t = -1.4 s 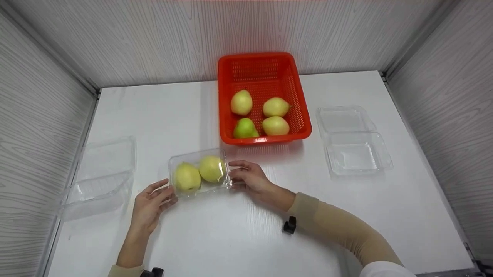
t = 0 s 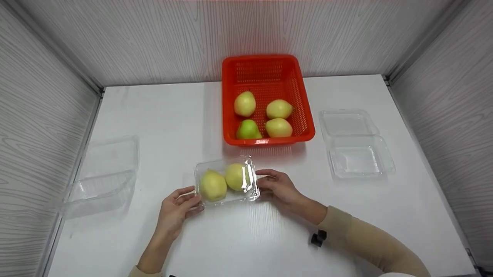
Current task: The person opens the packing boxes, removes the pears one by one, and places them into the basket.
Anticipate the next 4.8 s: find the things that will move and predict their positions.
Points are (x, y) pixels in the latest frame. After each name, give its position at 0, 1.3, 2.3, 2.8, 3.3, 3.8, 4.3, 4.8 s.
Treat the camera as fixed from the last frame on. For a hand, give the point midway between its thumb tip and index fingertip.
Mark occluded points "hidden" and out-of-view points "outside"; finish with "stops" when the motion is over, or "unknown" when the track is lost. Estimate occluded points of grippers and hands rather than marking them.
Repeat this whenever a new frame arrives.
clear plastic clamshell box: (227, 182) (250, 182) (260, 183) stops
yellow pear: (238, 177) (261, 177) (271, 179) stops
yellow pear with pointed tip: (213, 185) (236, 184) (246, 184) stops
left hand: (195, 189) (219, 187) (230, 186) (226, 184) (222, 189) (222, 191) (226, 190) (227, 189)
right hand: (253, 175) (276, 176) (287, 178) (291, 174) (278, 181) (253, 195) (238, 201) (235, 200)

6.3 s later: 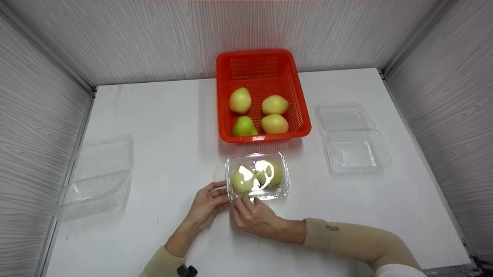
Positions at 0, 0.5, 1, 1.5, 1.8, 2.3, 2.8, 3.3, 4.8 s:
right hand: (233, 200) (231, 199) (230, 198) (232, 193) (232, 193) (233, 195) (244, 192) (255, 189) (279, 185)

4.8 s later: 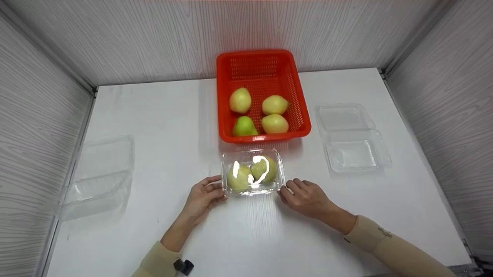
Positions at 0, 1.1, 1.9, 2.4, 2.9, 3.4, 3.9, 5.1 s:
left hand: (221, 181) (247, 196) (265, 193) (268, 190) (267, 188) (267, 190) (265, 189) (249, 189)
right hand: (279, 185) (279, 183) (278, 184) (279, 184) (278, 182) (279, 182) (278, 181) (280, 169)

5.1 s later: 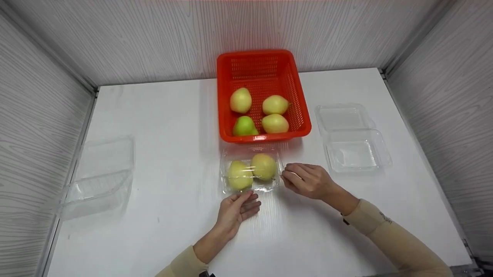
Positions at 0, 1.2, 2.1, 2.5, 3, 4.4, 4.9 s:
left hand: (249, 188) (214, 179) (218, 168) (219, 167) (221, 169) (217, 183) (217, 185)
right hand: (280, 169) (281, 163) (280, 155) (279, 151) (277, 146) (272, 133) (271, 129)

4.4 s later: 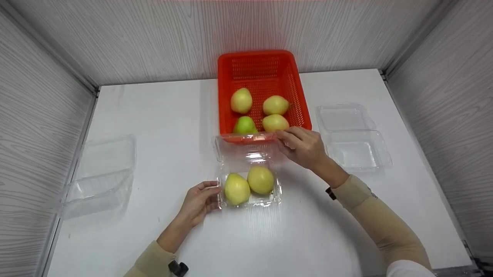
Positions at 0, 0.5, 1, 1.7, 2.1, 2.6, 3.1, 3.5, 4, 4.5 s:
right hand: (273, 133) (272, 129) (269, 131) (272, 141) (266, 155) (259, 167) (253, 175) (251, 179) stops

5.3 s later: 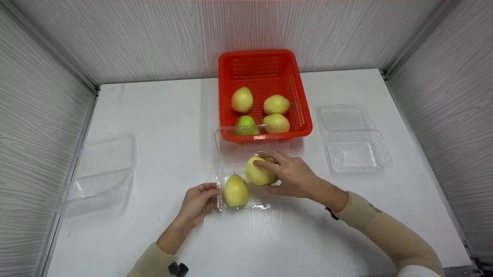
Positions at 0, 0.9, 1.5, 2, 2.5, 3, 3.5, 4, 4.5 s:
yellow pear: (261, 170) (271, 123) (278, 97) (273, 102) (270, 104) (262, 108) (260, 111) stops
right hand: (256, 172) (267, 123) (273, 96) (269, 102) (264, 104) (256, 106) (253, 108) (255, 105) (260, 97)

